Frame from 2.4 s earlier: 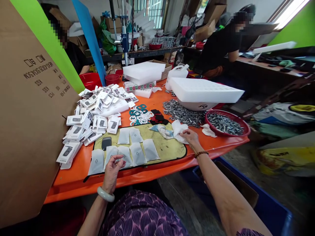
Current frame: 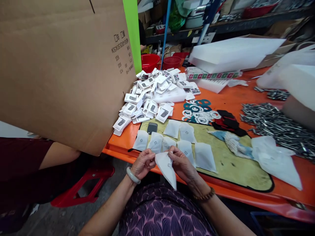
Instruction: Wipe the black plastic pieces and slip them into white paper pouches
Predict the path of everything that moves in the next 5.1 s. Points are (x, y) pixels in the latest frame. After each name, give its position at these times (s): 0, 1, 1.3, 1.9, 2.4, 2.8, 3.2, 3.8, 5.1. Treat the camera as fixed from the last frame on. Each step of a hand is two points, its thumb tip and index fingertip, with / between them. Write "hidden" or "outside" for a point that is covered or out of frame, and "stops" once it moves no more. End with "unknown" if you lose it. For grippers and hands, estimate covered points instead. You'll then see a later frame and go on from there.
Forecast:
black plastic piece: (152, 128) (151, 127) (151, 126) (156, 157) hidden hidden hidden hidden hidden
white paper pouch: (166, 168) (146, 156) (148, 156) (158, 178) (136, 199) (135, 191) (126, 189) (119, 168) (83, 179)
white paper pouch: (141, 140) (141, 140) (141, 140) (141, 140) (141, 140) (141, 140) (141, 140) (141, 140) (99, 172)
left hand: (156, 154)/(150, 158) (146, 153)/(146, 156) (148, 153)/(150, 154) (159, 168)/(153, 167) (140, 187)/(136, 179) (125, 205)/(127, 190) (116, 205)/(118, 179) (121, 171)/(122, 165) (92, 178)/(88, 176)

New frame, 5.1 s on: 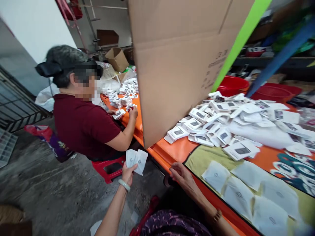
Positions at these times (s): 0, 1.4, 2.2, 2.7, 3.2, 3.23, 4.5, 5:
white paper pouch: (217, 176) (217, 176) (217, 176) (223, 175) (209, 178) (206, 177) hidden hidden
white paper pouch: (304, 231) (304, 231) outside outside (230, 199) (225, 197) hidden hidden
right hand: (170, 168)/(171, 167) (258, 218)/(252, 216) outside outside/(302, 230) (233, 199)/(220, 188) (228, 197)/(217, 186) unknown

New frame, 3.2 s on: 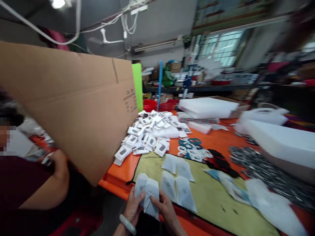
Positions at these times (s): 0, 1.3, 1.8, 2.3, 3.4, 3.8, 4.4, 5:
white paper pouch: (170, 164) (170, 164) (170, 164) (170, 164) (168, 160) (162, 158) (131, 183) (95, 212)
white paper pouch: (185, 170) (185, 170) (185, 170) (185, 170) (176, 163) (171, 162) (143, 188) (106, 208)

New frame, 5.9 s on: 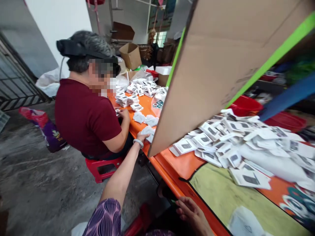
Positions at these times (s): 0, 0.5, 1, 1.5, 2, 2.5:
white paper pouch: (246, 223) (246, 223) (246, 223) (246, 223) (241, 219) (246, 213)
right hand: (178, 200)/(179, 201) (227, 227)/(224, 228) outside outside outside outside/(268, 235)

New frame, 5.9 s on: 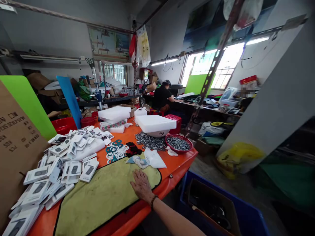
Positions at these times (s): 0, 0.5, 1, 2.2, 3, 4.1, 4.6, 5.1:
yellow cloth mat with black trim: (111, 193) (111, 193) (111, 193) (123, 176) (116, 184) (109, 179) stops
right hand: (131, 182)/(132, 172) (131, 183)/(132, 172) (131, 181)/(132, 172) (146, 189)/(147, 192) (130, 178)/(130, 169) (74, 197)/(70, 191) (75, 196)/(69, 193) (121, 170)/(121, 165)

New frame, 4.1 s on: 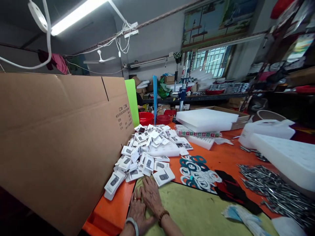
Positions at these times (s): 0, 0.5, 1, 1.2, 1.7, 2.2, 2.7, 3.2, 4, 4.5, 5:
left hand: (155, 218)/(147, 191) (156, 217)/(146, 191) (155, 218)/(148, 194) (155, 217)/(147, 194) (154, 218)/(147, 194) (154, 217)/(148, 194) (153, 219)/(148, 194) (155, 218)/(148, 194) (155, 217)/(148, 195) (153, 215)/(147, 194) (144, 210)/(142, 194)
right hand: (143, 188)/(142, 179) (145, 189)/(141, 182) (202, 206)/(201, 196) (202, 210)/(202, 198) stops

